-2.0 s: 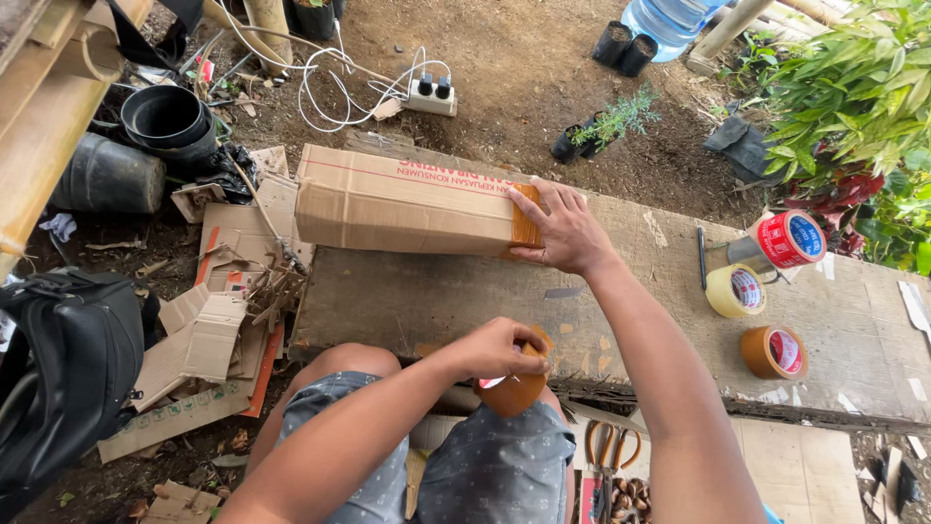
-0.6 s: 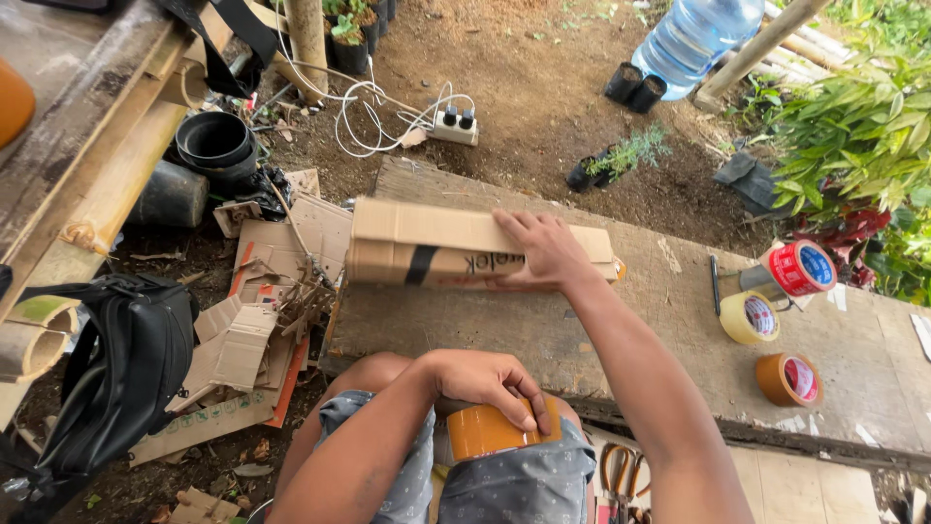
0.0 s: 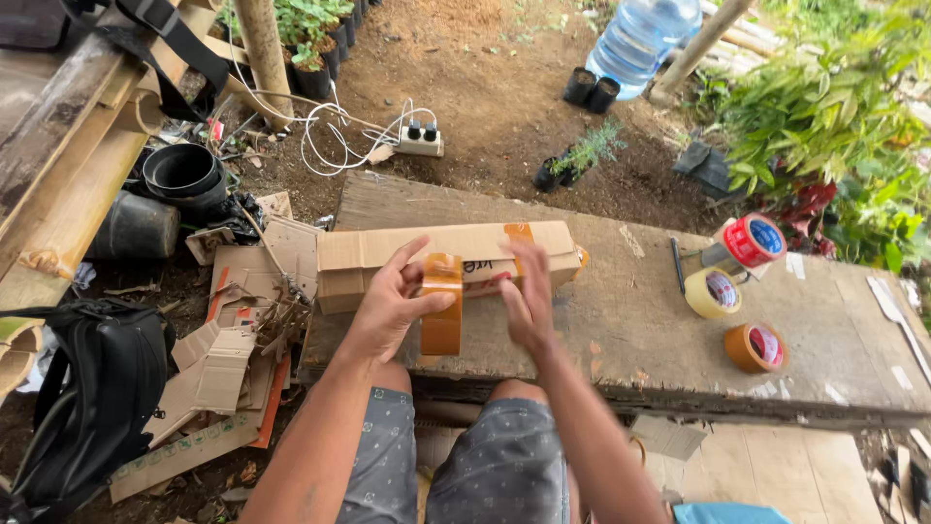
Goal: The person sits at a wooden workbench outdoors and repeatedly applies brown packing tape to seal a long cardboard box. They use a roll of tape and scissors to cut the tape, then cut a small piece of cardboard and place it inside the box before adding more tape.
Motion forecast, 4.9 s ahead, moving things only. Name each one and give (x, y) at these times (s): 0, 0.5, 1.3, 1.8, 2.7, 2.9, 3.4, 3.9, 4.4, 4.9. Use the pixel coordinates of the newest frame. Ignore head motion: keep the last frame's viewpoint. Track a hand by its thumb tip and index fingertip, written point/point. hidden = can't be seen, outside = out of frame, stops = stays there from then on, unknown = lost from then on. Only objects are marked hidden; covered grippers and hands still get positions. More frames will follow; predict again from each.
long cardboard box: (448, 262) (448, 262) (443, 260) (450, 262) (454, 271) (461, 288) (458, 276) (451, 260) (455, 257) (454, 287)
brown packing tape roll: (441, 316) (460, 367) (483, 295) (484, 301) (477, 342) (488, 350) (491, 294) (485, 263) (476, 316) (485, 320)
left hand: (451, 299)/(432, 239) (453, 232)/(456, 234) (449, 223)/(431, 209) (444, 312)/(468, 227) (438, 298)/(477, 229) (443, 302)/(470, 237) (443, 262)/(460, 227) (445, 299)/(448, 214) (439, 279)/(451, 210) (446, 301)/(440, 260)
right hand: (499, 276)/(501, 239) (459, 358)/(458, 357) (493, 275)/(477, 281) (500, 279)/(477, 285) (490, 319)/(473, 333) (503, 324)/(484, 337) (504, 270)/(487, 276) (501, 241)/(485, 239) (486, 298)/(471, 305) (502, 304)/(483, 304)

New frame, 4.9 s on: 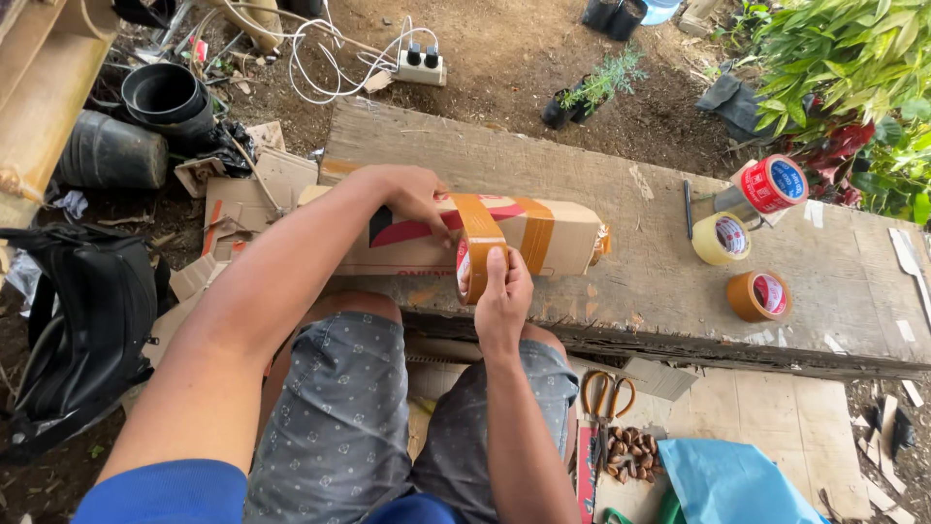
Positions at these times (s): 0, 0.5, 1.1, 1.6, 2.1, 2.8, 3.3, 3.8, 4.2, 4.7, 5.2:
long cardboard box: (451, 233) (453, 212) (449, 206) (446, 208) (447, 203) (445, 202) (446, 205) (449, 190) (451, 169) (456, 151) (455, 150)
brown packing tape roll: (482, 268) (486, 208) (475, 272) (466, 280) (465, 276) (465, 276) (465, 280) (469, 254) (478, 197) (489, 156) (470, 230)
left hand: (442, 248)/(438, 204) (440, 271)/(451, 176) (459, 240)/(448, 158) (443, 238)/(472, 182) (457, 236)/(486, 192) (455, 236)/(485, 193) (450, 232)/(484, 191) (452, 200)/(461, 157) (461, 160)/(444, 139) (457, 192)/(448, 103) (450, 186)/(444, 101)
right hand: (499, 252)/(479, 251) (501, 195)/(486, 194) (490, 249)/(474, 258) (477, 254)/(464, 265) (611, 224)/(602, 236) (593, 235)/(585, 243) (479, 261)/(466, 268) (486, 232)/(471, 243) (495, 173)/(478, 180) (512, 122)/(490, 141) (484, 201)/(468, 216)

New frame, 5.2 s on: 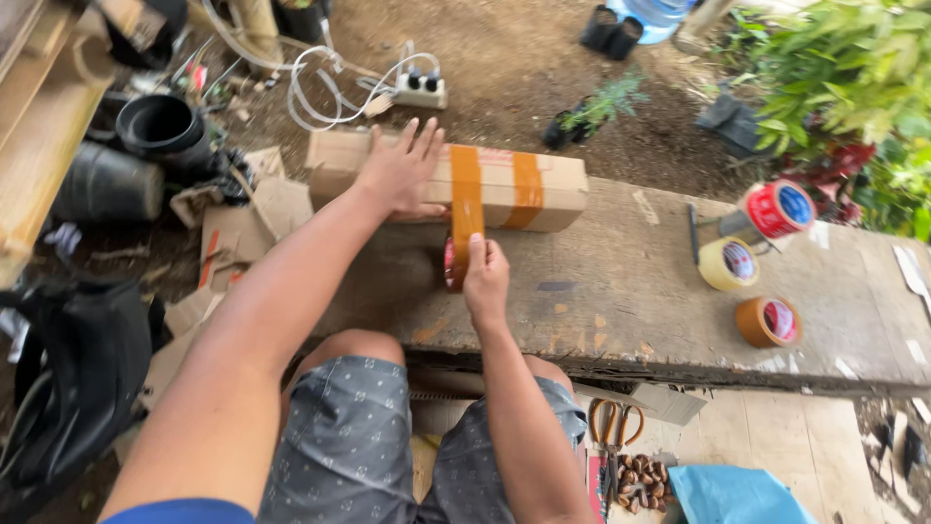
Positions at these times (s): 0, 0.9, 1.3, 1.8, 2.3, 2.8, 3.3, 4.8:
long cardboard box: (448, 180) (443, 183) (443, 183) (443, 183) (443, 183) (447, 183) (446, 180) (457, 198)
brown packing tape roll: (465, 262) (463, 263) (464, 274) (468, 275) (467, 279) (462, 283) (491, 373) (469, 346)
small dark cutter blade: (556, 287) (556, 287) (560, 290) (542, 260) (488, 236) (571, 293) stops
left hand: (444, 216)/(436, 131) (469, 274)/(461, 222) (471, 280)/(464, 240) (467, 261)/(444, 195) (473, 271)/(445, 192) (471, 281)/(473, 250) (504, 382)/(515, 336) (481, 340)/(476, 305)
right hand: (479, 232)/(463, 247) (509, 262)/(504, 256) (557, 294)/(559, 287) (549, 268)/(550, 255) (494, 233)/(488, 231) (449, 213)/(449, 149) (449, 217)/(453, 148) (562, 248)/(558, 174)

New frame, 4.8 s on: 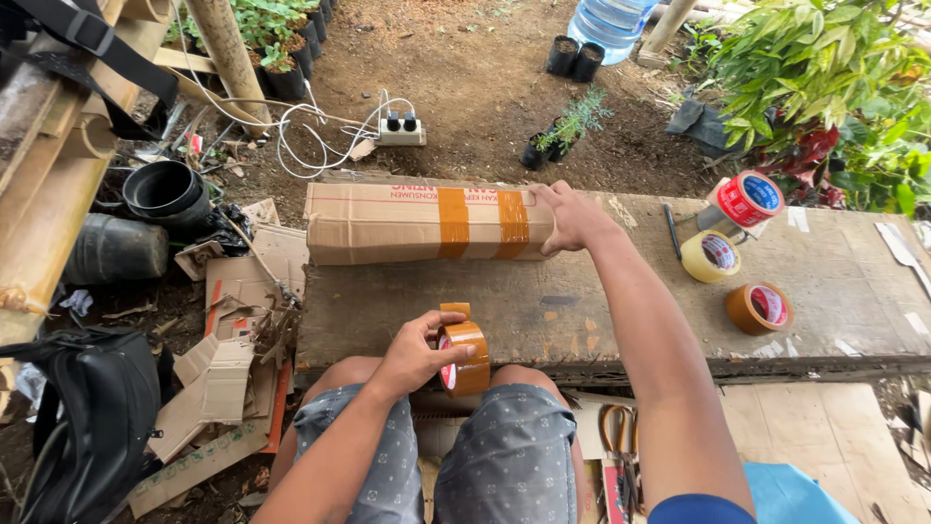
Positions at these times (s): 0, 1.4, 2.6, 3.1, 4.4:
long cardboard box: (439, 223) (486, 261) (490, 265) (492, 260) (491, 250)
brown packing tape roll: (463, 358) (462, 368) (462, 318) stops
left hand: (472, 350)/(466, 319) (438, 232)/(417, 197) (431, 230)/(433, 213) (440, 224)/(442, 213) (428, 301)/(460, 214)
right hand: (544, 257)/(531, 189) (451, 353)/(449, 348) (468, 305)/(459, 316) (465, 308)/(460, 325) (473, 306)/(461, 323)

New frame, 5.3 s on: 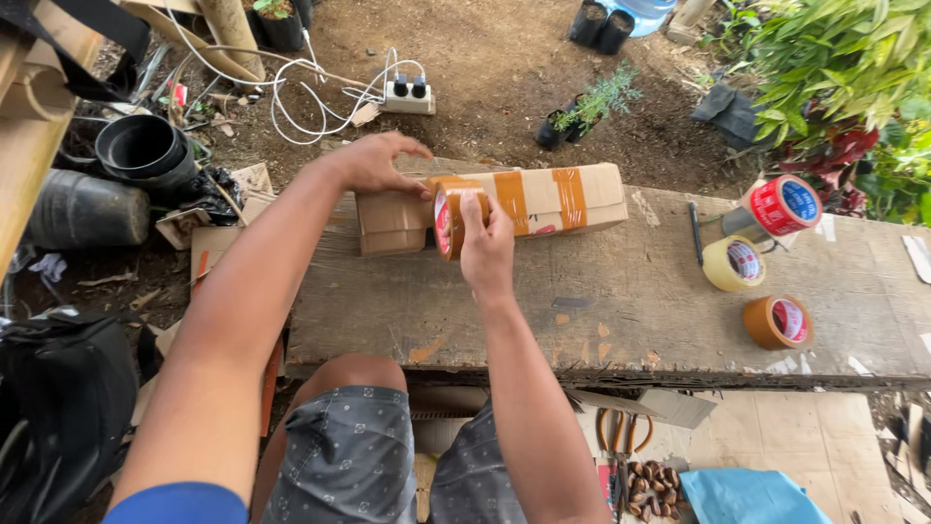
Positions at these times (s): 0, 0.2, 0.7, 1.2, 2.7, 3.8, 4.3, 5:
long cardboard box: (492, 208) (490, 202) (487, 205) (494, 225) (499, 236) (508, 248) (509, 237) (496, 207)
brown packing tape roll: (460, 220) (459, 209) (460, 270) (452, 305) (470, 272) (471, 331) (475, 282) (470, 209)
left hand: (427, 201)/(431, 159) (438, 243)/(423, 156) (435, 244)/(421, 153) (425, 259)/(409, 188) (428, 303)/(415, 222) (446, 290)/(425, 214) (446, 246)/(421, 202) (451, 242)/(427, 161)
right hand: (471, 195)/(454, 206) (472, 174)/(451, 183) (468, 244)/(453, 254) (461, 282)/(445, 297) (483, 251)/(465, 253) (479, 309)/(464, 322) (489, 264)/(472, 264) (488, 168)/(465, 190)

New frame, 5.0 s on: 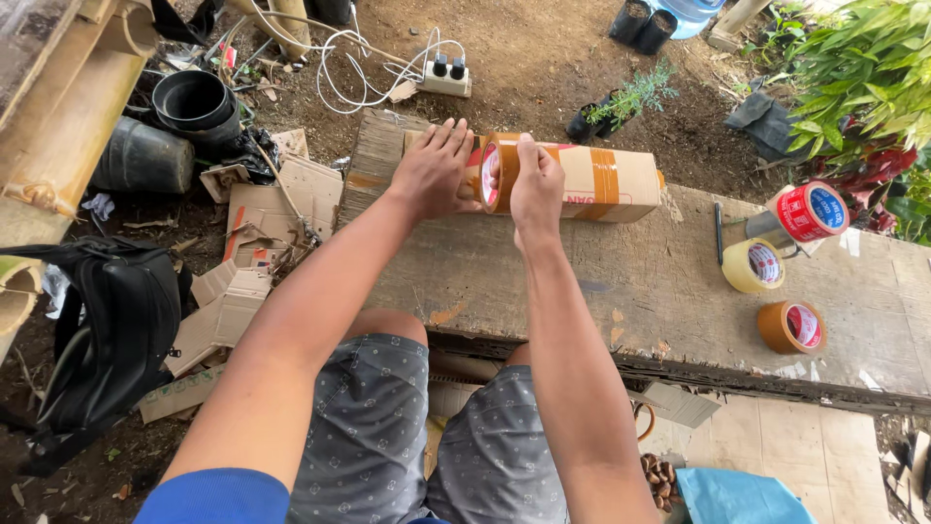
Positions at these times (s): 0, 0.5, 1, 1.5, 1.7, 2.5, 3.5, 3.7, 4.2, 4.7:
long cardboard box: (529, 179) (536, 177) (535, 174) (532, 170) (532, 170) (532, 170) (532, 170) (532, 170) (532, 170) (490, 158)
brown packing tape roll: (506, 175) (486, 247) (485, 255) (487, 257) (485, 250) (488, 265) (493, 308) (540, 304) (705, 321) (701, 318)
small dark cutter blade: (592, 285) (592, 285) (592, 285) (592, 285) (593, 278) hidden (521, 242) stops
left hand: (481, 211)/(465, 128) (471, 194)/(467, 125) (467, 194)/(519, 175) (497, 265)/(497, 207) (495, 280)/(497, 211) (499, 270)/(496, 232) (504, 320)/(504, 240) (550, 347)/(573, 262) (549, 251)/(565, 176) (593, 214)/(624, 109)
right hand: (528, 135)/(502, 156) (501, 222)/(482, 238) (494, 240)/(483, 250) (524, 257)/(519, 249) (598, 290)/(593, 272) (523, 219)/(511, 214) (517, 195)/(538, 158) (553, 312)/(534, 305) (675, 328)/(703, 324) (568, 298)/(592, 278)

